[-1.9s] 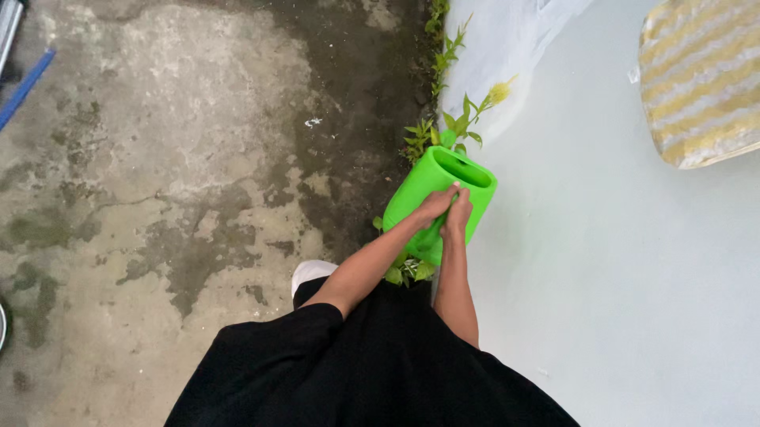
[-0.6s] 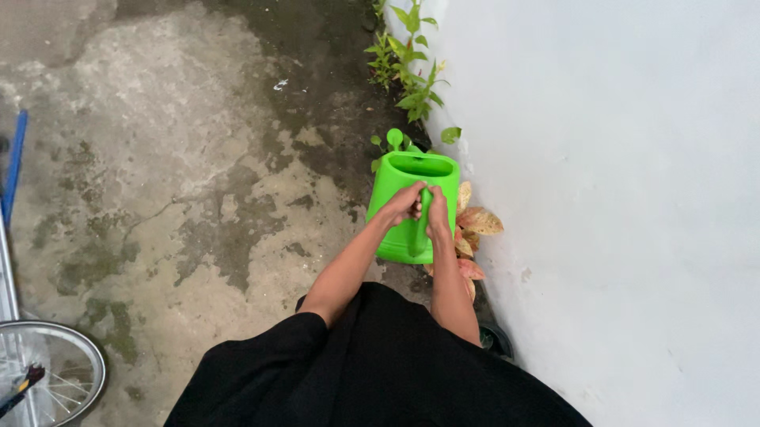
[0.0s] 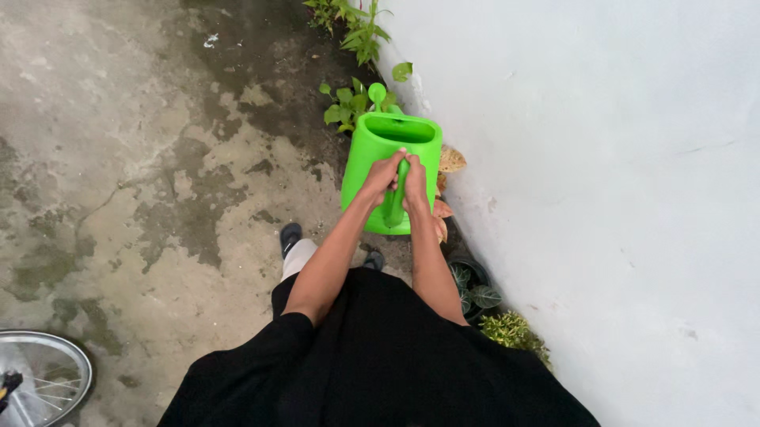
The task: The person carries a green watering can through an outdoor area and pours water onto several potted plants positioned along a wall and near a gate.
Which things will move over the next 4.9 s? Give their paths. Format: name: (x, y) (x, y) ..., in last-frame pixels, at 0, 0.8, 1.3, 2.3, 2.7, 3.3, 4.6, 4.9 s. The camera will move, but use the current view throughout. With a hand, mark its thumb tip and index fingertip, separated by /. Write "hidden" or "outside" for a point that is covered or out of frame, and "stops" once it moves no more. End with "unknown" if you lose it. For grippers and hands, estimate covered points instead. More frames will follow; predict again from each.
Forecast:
green watering can: (392, 173) (353, 199) (385, 224) (382, 235) (353, 265) (348, 291) outside outside
left hand: (403, 150)/(402, 170) (374, 189)/(365, 203) (401, 213)/(395, 229) (400, 218)/(392, 236) (366, 260)/(357, 274) (377, 299)/(357, 307) outside outside
right hand: (410, 153)/(399, 164) (378, 196)/(362, 196) (406, 223)/(392, 220) (403, 226)/(387, 232) (368, 266)/(351, 270) (378, 309)/(359, 310) outside outside

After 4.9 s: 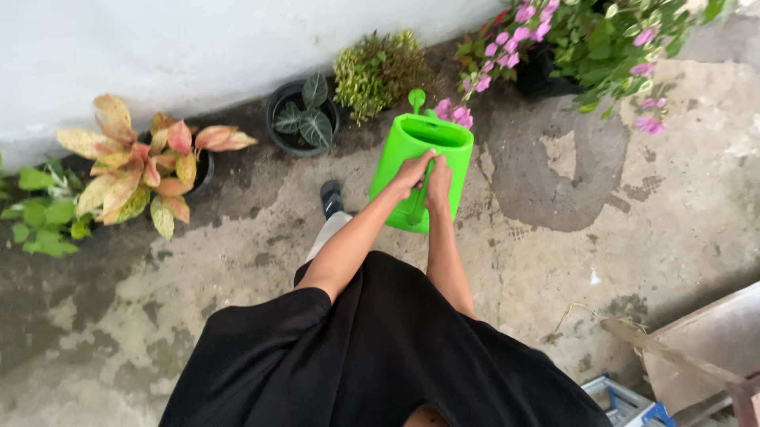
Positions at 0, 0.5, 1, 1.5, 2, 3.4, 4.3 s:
green watering can: (422, 172) (452, 115) (456, 99) (442, 127) (457, 173) (618, 282) (706, 198)
left hand: (433, 149)/(433, 169) (463, 96)/(459, 115) (453, 82)/(461, 99) (436, 111)/(446, 123) (462, 155)/(467, 173) (634, 263)/(625, 280) (734, 193)/(718, 210)
right hand: (440, 157)/(425, 166) (469, 100)/(453, 114) (462, 81)/(455, 99) (447, 108)/(441, 126) (473, 157)/(463, 171) (642, 273)/(627, 282) (736, 203)/(721, 209)

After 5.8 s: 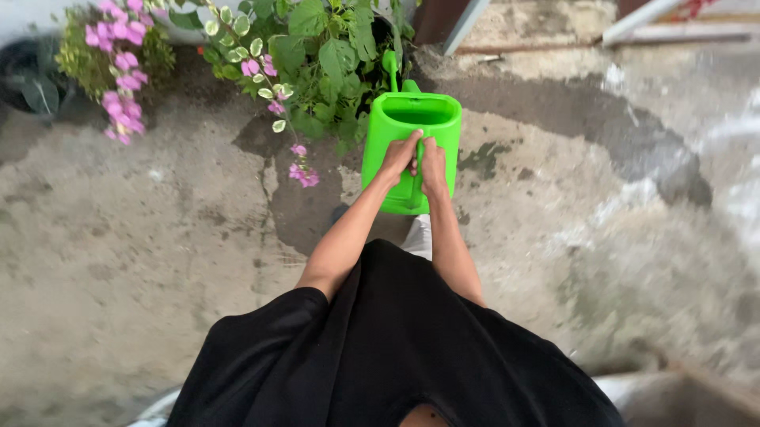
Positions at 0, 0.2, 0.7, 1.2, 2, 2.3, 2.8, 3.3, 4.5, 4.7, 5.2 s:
green watering can: (411, 152) (430, 133) (448, 120) (473, 145) (441, 230) (462, 199) (478, 133) (462, 136) (536, 233) (613, 237) outside
left hand: (417, 132)/(415, 154) (435, 110)/(436, 135) (440, 99)/(449, 121) (469, 123)/(476, 146) (451, 212)/(457, 232) (462, 182)/(467, 203) (478, 117)/(486, 138) (458, 121)/(469, 141) (556, 222)/(554, 244) (639, 228)/(627, 249) outside
right hand: (428, 139)/(415, 154) (443, 113)/(435, 130) (453, 98)/(451, 119) (479, 122)/(473, 141) (463, 212)/(457, 230) (473, 182)/(469, 201) (487, 118)/(482, 137) (465, 119)/(462, 137) (564, 222)/(549, 234) (644, 235)/(626, 243) outside

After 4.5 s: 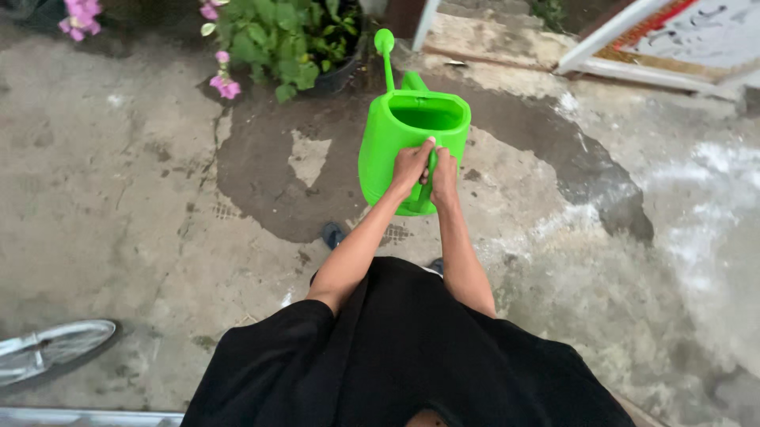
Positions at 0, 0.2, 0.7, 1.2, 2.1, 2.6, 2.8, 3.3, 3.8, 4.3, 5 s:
green watering can: (413, 152) (490, 172) (659, 253) outside outside outside outside outside outside outside outside
left hand: (430, 140)/(428, 165) (512, 164)/(501, 187) (673, 246)/(646, 260) outside outside outside outside outside outside outside outside
right hand: (442, 147)/(428, 158) (519, 175)/(503, 182) (677, 260)/(652, 254) outside outside outside outside outside outside outside outside

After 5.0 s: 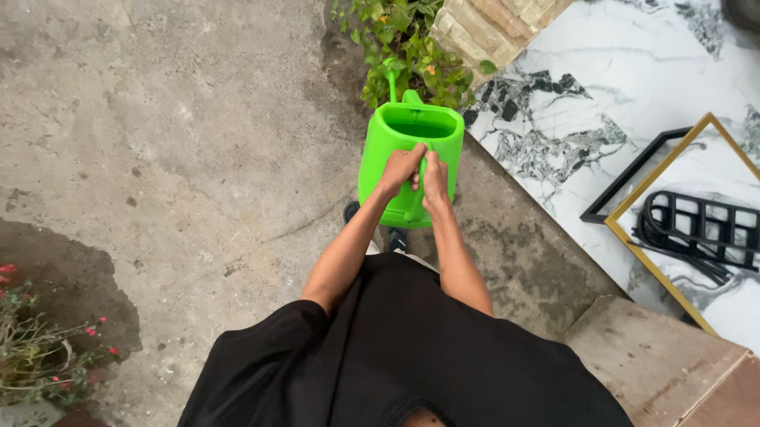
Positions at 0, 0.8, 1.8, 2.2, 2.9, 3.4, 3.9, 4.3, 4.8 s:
green watering can: (411, 163) (440, 162) (436, 166) (444, 186) (482, 183) (476, 191) (443, 186) (443, 179) (448, 182)
left hand: (423, 145)/(421, 169) (447, 145)/(446, 169) (446, 151)/(446, 173) (452, 170)/(451, 192) (486, 170)/(479, 192) (482, 175)/(475, 198) (453, 171)/(453, 192) stops
right hand: (430, 151)/(416, 164) (453, 150)/(442, 162) (452, 156)/(441, 168) (458, 174)/(448, 187) (494, 174)/(478, 183) (489, 179)/(475, 187) (459, 175)/(448, 185) (459, 170)/(447, 179) (462, 169)/(451, 178)

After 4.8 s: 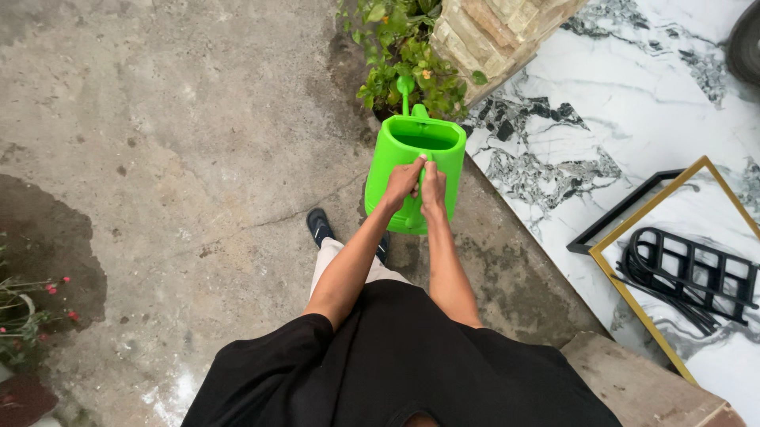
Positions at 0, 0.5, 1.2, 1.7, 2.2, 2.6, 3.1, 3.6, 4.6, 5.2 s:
green watering can: (416, 173) (417, 172) (407, 179) (307, 202) (106, 271) (12, 324) outside outside outside outside
left hand: (424, 158)/(421, 181) (423, 156)/(420, 179) (406, 158)/(405, 181) (300, 176)/(309, 200) (83, 249)/(110, 260) outside/(13, 313) outside outside outside outside
right hand: (430, 161)/(419, 169) (430, 161)/(417, 169) (414, 161)/(401, 172) (305, 178)/(298, 194) (97, 243)/(109, 260) outside/(12, 317) outside outside outside outside

